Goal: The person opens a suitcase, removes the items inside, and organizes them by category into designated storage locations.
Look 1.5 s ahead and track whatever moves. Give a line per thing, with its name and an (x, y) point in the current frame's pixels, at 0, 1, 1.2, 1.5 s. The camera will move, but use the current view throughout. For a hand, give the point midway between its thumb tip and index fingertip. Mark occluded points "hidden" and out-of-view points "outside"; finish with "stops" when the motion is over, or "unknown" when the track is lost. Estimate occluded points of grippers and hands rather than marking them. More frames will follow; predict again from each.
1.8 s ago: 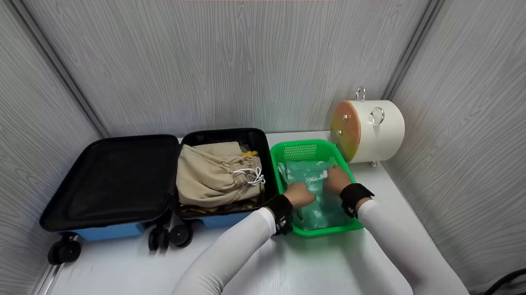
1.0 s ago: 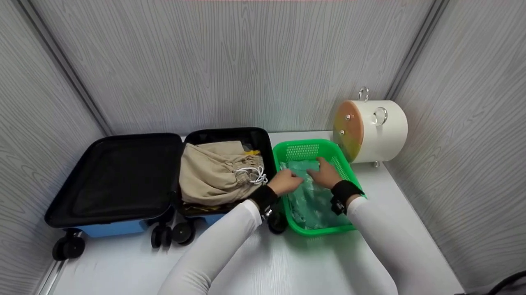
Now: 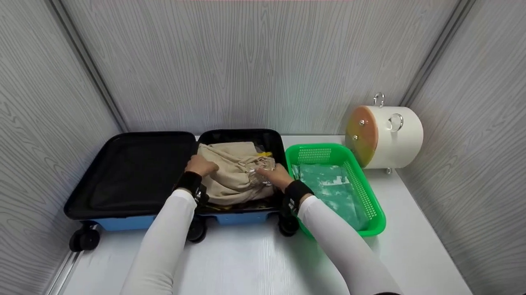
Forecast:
beige drawstring shorts: (234, 172) (240, 171) (244, 161) (262, 145)
left hand: (207, 161) (225, 165) unknown
right hand: (264, 161) (257, 168) (260, 165) (268, 151)

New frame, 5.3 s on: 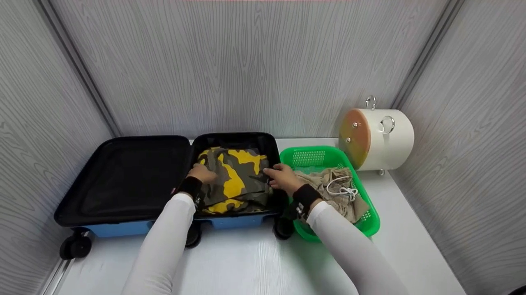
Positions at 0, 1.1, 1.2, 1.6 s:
right hand: (268, 163) (257, 177) (256, 176) (262, 162)

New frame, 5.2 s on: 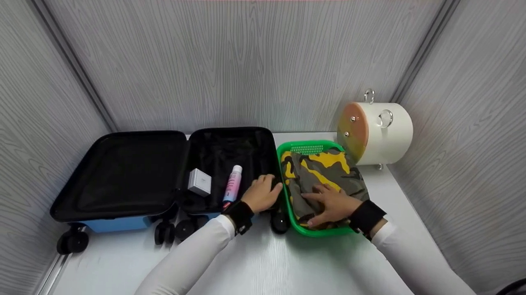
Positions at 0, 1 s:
left hand: (274, 176) (256, 208)
right hand: (301, 205) (305, 217)

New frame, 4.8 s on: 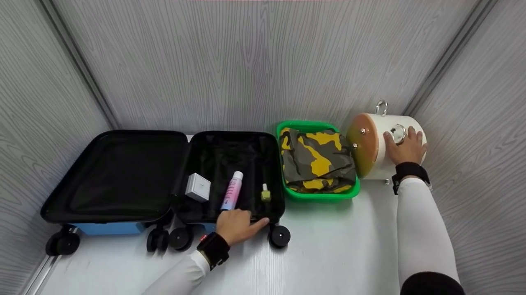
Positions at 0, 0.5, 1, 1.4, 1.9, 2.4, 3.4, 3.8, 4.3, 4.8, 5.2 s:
cream cosmetic organizer with orange drawers: (385, 147) (386, 152) (391, 165) (395, 173) (395, 174) (401, 185) (404, 199) (405, 203) (409, 223) (388, 238) (370, 238)
right hand: (391, 127) (393, 134) (401, 147) (403, 158) (395, 151) (402, 165) (407, 152) (402, 161) (403, 180) (377, 189) (353, 190)

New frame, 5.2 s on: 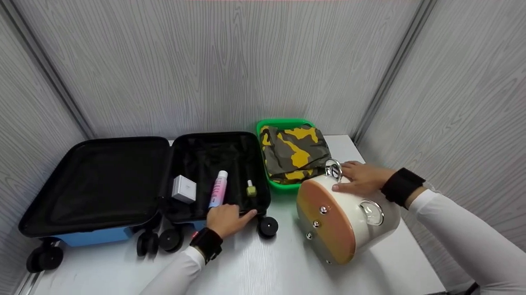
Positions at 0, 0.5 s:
left hand: (243, 213) (283, 206)

